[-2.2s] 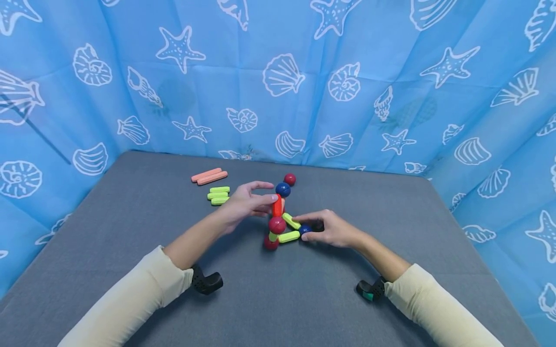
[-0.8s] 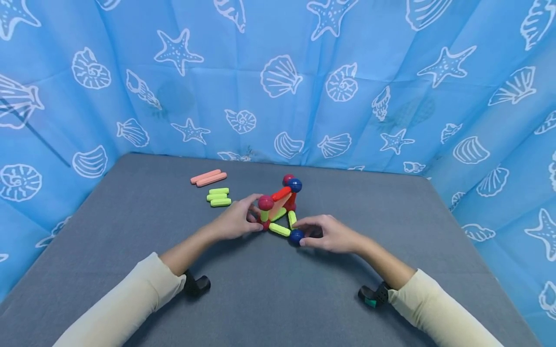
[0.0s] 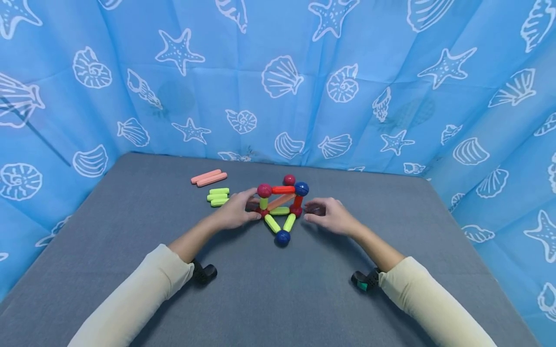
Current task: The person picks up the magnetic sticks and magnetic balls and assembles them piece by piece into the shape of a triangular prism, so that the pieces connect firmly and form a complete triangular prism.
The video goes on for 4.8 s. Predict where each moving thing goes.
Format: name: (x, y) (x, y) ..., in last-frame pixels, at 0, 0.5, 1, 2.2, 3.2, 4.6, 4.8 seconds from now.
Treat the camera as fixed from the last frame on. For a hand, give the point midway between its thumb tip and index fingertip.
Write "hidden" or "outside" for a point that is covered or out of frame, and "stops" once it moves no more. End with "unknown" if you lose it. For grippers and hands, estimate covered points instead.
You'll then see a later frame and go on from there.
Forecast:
short lime green stick: (219, 202) (219, 202) (221, 203) (264, 222) (284, 229) stops
left hand: (269, 205) (244, 198) (224, 203) (267, 223) (285, 231) (268, 211) (268, 211)
right hand: (309, 213) (301, 212) (300, 212) (300, 211) (300, 212) (293, 177) (294, 178)

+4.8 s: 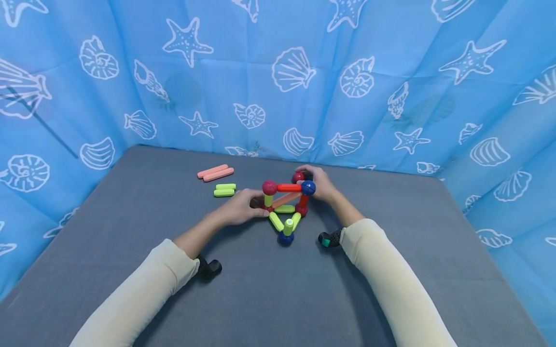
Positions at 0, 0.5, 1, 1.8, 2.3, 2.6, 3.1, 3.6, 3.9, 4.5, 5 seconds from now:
red magnetic ball: (298, 177) (315, 166) (291, 217) stops
long salmon pink stick: (219, 174) (219, 174) (219, 174) (219, 174) (219, 174) (219, 174) (219, 174) (220, 176) (218, 169) (257, 205) (275, 216)
left hand: (276, 209) (275, 209) (275, 209) (275, 209) (275, 210) (273, 208) (219, 172) (215, 178) (213, 167) (248, 186) (268, 194)
right hand: (303, 176) (319, 167) (294, 216) (329, 175) (306, 209) stops

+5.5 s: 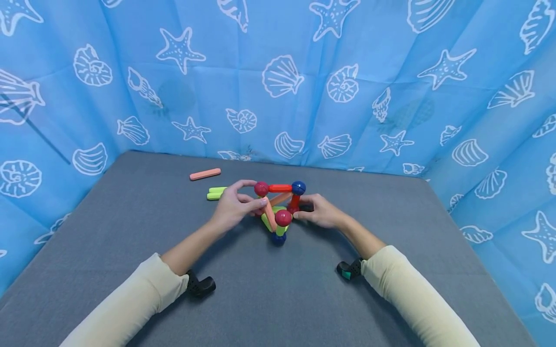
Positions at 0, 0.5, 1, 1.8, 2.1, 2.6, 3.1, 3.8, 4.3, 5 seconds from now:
red magnetic ball: (283, 218) (283, 218) (283, 218) (283, 218) (283, 218) (283, 218) (283, 218) (274, 218) (259, 206) (260, 197)
short lime green stick: (281, 230) (281, 230) (281, 230) (281, 230) (281, 230) (281, 230) (281, 230) (272, 231) (258, 219) (259, 210)
short lime green stick: (214, 197) (216, 197) (217, 196) (239, 197) (259, 203) (271, 203) (272, 202) (268, 201) (269, 193) (275, 188)
long salmon pink stick: (270, 214) (271, 215) (271, 215) (271, 215) (271, 215) (271, 215) (271, 215) (270, 211) (269, 209) (272, 202)
left hand: (268, 192) (246, 193) (216, 194) (237, 186) (255, 190) (265, 193) (268, 193) (271, 214) (268, 213) (269, 210)

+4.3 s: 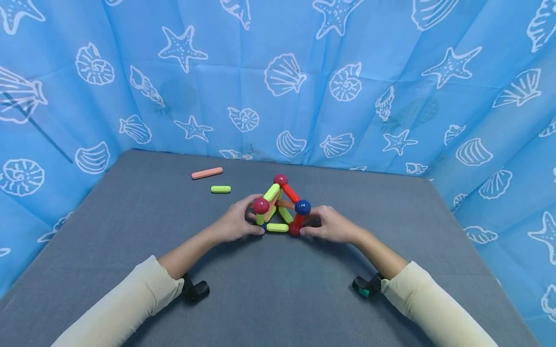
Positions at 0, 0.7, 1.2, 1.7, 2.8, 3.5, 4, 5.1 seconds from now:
long salmon pink stick: (207, 173) (207, 173) (208, 173) (209, 172) (224, 188) (264, 219) (275, 223) (278, 214)
left hand: (270, 213) (271, 209) (229, 179) (202, 174) (214, 175) (251, 205) (265, 209) (269, 197)
right hand: (304, 228) (295, 204) stops

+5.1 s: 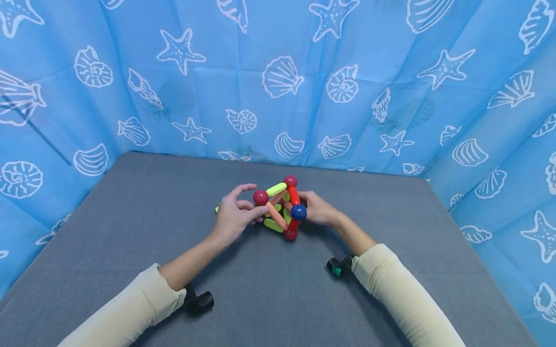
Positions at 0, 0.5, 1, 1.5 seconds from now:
short lime green stick: (217, 209) (217, 209) (226, 208) (237, 190)
left hand: (267, 198) (240, 198) (227, 205) (235, 186)

